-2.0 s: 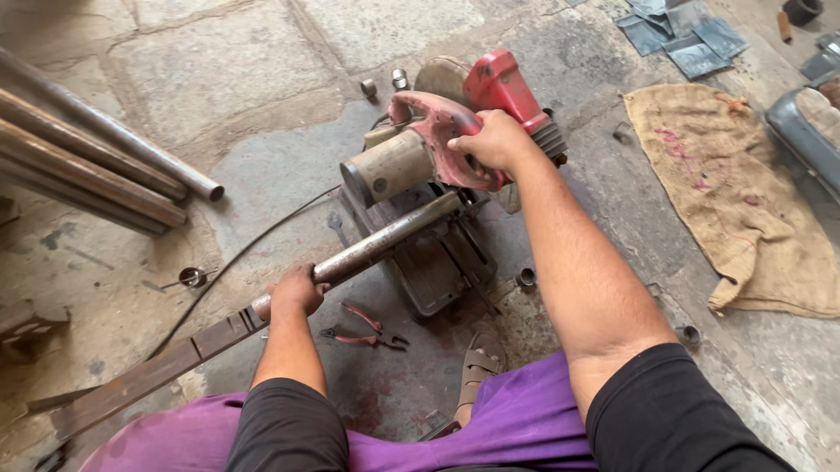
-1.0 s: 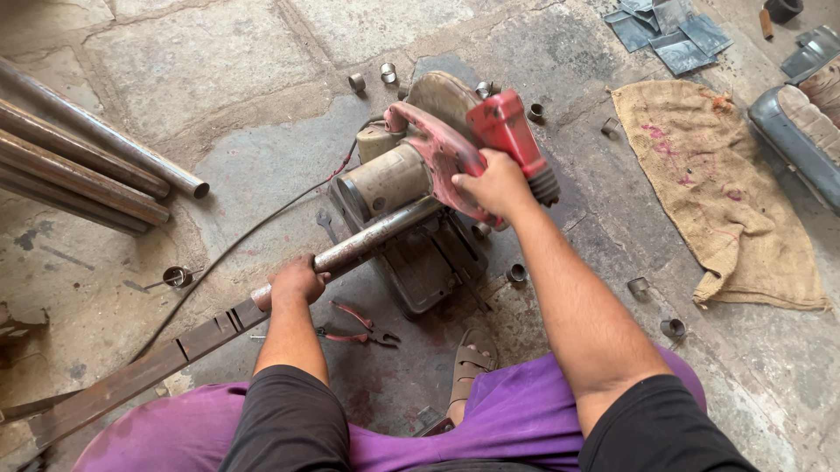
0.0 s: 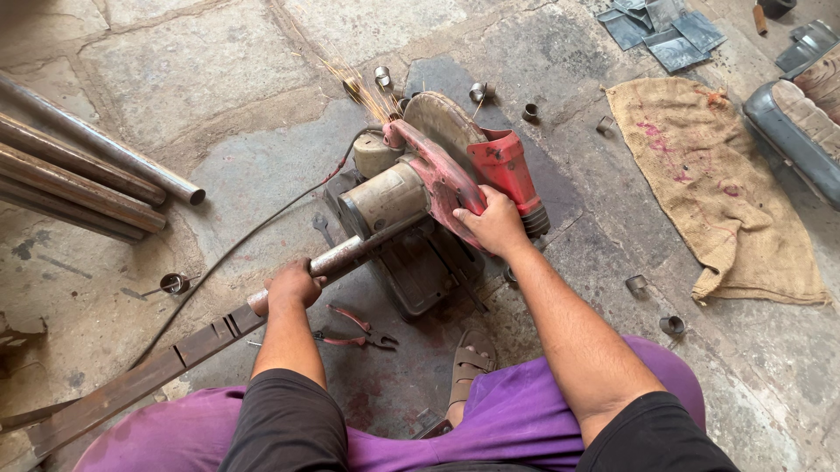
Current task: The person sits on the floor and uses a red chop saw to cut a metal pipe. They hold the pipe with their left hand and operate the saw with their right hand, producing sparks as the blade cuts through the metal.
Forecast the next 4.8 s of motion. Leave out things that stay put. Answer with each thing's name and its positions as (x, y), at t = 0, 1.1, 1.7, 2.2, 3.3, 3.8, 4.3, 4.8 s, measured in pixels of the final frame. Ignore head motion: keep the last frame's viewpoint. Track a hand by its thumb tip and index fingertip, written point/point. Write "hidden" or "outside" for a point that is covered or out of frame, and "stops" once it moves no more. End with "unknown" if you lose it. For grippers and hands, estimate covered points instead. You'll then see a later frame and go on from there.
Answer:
right hand: (455, 212)/(469, 195) (456, 215)/(468, 198) (456, 217)/(469, 200) (457, 219)/(469, 203) (458, 226)/(470, 210) (460, 230)/(470, 214) stops

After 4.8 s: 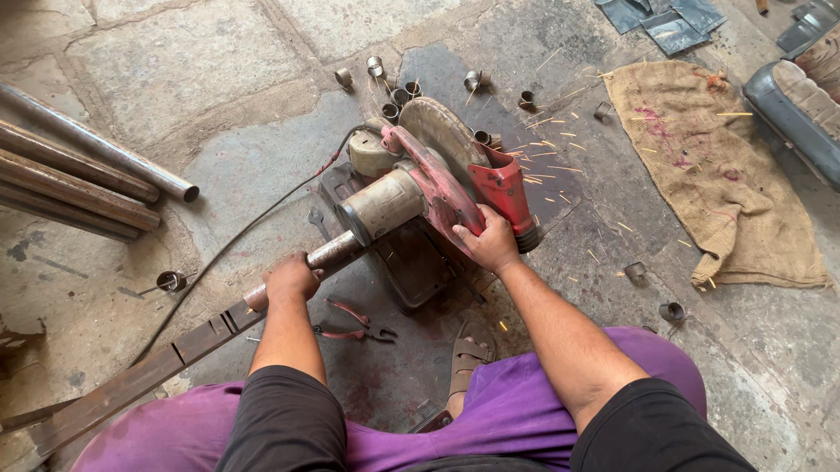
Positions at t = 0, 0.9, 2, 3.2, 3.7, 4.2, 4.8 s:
red chop saw: (427, 189) (427, 191) (414, 142) (413, 157) (412, 174) (412, 180) (413, 182)
right hand: (455, 228)/(466, 210) (455, 231)/(466, 214) (427, 142)/(436, 136) (434, 169)/(449, 162) (440, 202)/(454, 189) (440, 211)/(453, 198) (440, 214)/(453, 199)

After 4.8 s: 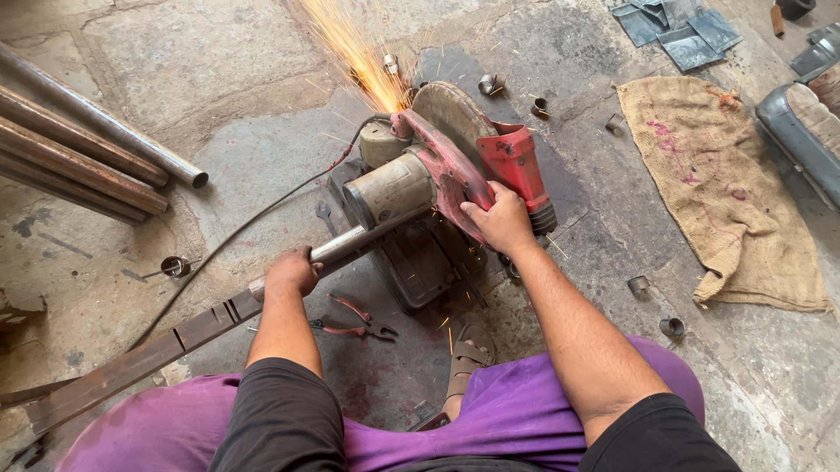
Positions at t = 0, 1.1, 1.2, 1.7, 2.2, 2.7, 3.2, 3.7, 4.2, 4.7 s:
red chop saw: (437, 172) (438, 172) (439, 172) (438, 172) (440, 173) (441, 176) (440, 178) (442, 180) (442, 174) (440, 120)
right hand: (463, 206)/(476, 192) (463, 206)/(475, 191) (463, 206)/(475, 191) (463, 207)/(475, 192) (464, 209)/(476, 194) (466, 213)/(476, 197) (466, 216)/(475, 201) (466, 220)/(478, 205) (466, 211)/(489, 187) (453, 113)/(461, 113)

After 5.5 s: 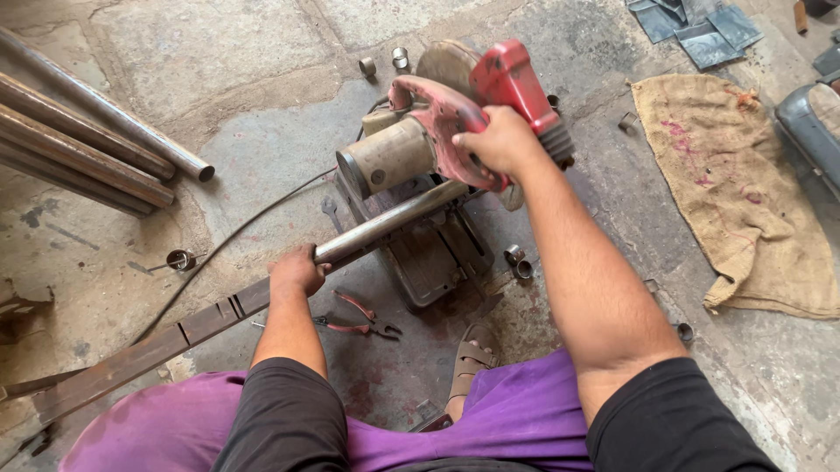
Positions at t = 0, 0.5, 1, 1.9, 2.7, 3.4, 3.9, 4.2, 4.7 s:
red chop saw: (441, 139) (445, 165) (444, 169) (443, 170) (438, 171) (438, 173) (445, 172) stops
right hand: (456, 141)/(465, 134) (471, 194)/(487, 180) (471, 204)/(484, 189) (468, 206)/(481, 189) (463, 206)/(476, 190) (464, 210)/(475, 193) (471, 210)/(481, 194) stops

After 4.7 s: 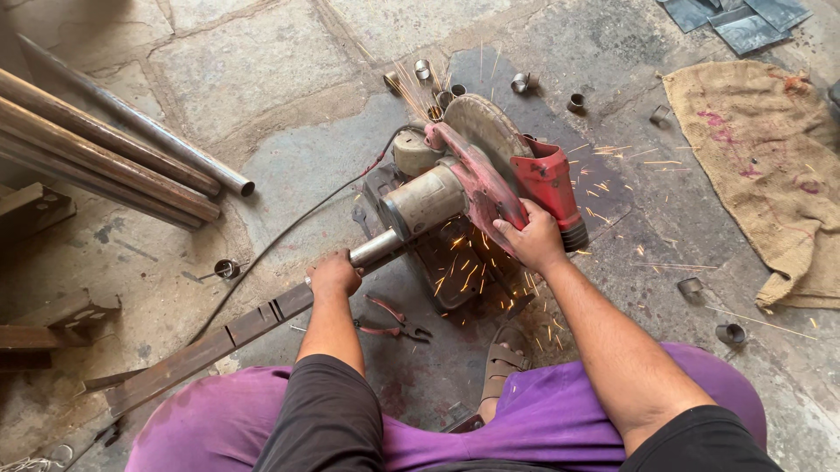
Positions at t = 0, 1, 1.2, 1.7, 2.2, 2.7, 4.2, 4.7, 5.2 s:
red chop saw: (470, 184) (468, 191) (469, 192) (468, 193) (468, 172) (459, 137) (459, 157) (463, 175) (464, 178)
right hand: (496, 223)/(506, 206) (496, 230)/(507, 213) (496, 231)/(508, 214) (496, 234)/(509, 218) (493, 203)/(507, 184) (471, 129)/(481, 129) (482, 170)/(497, 164) (489, 204)/(504, 191) (492, 211)/(504, 195)

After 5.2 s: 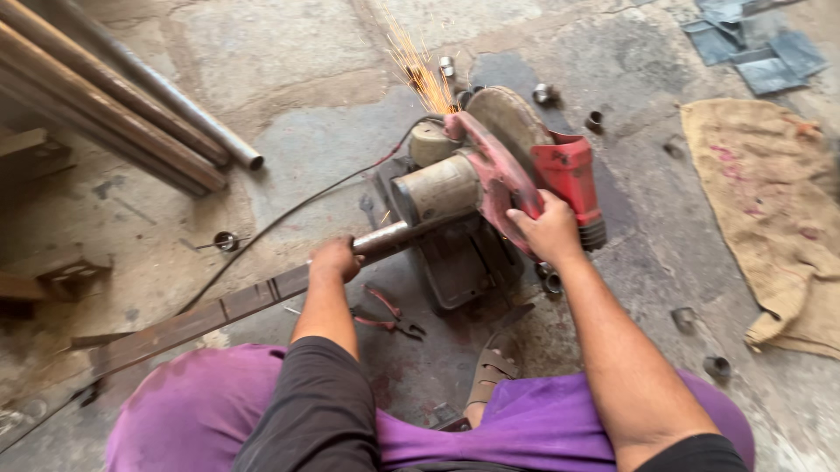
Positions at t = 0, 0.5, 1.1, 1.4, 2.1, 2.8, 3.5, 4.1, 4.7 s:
red chop saw: (486, 176) (488, 178) (489, 180) (489, 181) (490, 183) (491, 186) (492, 193) (504, 130) (503, 129)
right hand: (510, 212)/(523, 198) (512, 214)/(524, 202) (511, 214)/(524, 201) (511, 215)/(524, 202) (512, 219)/(524, 207) (514, 227)/(525, 214) (513, 234)/(527, 219) (516, 117)/(523, 120) (512, 117)/(520, 121)

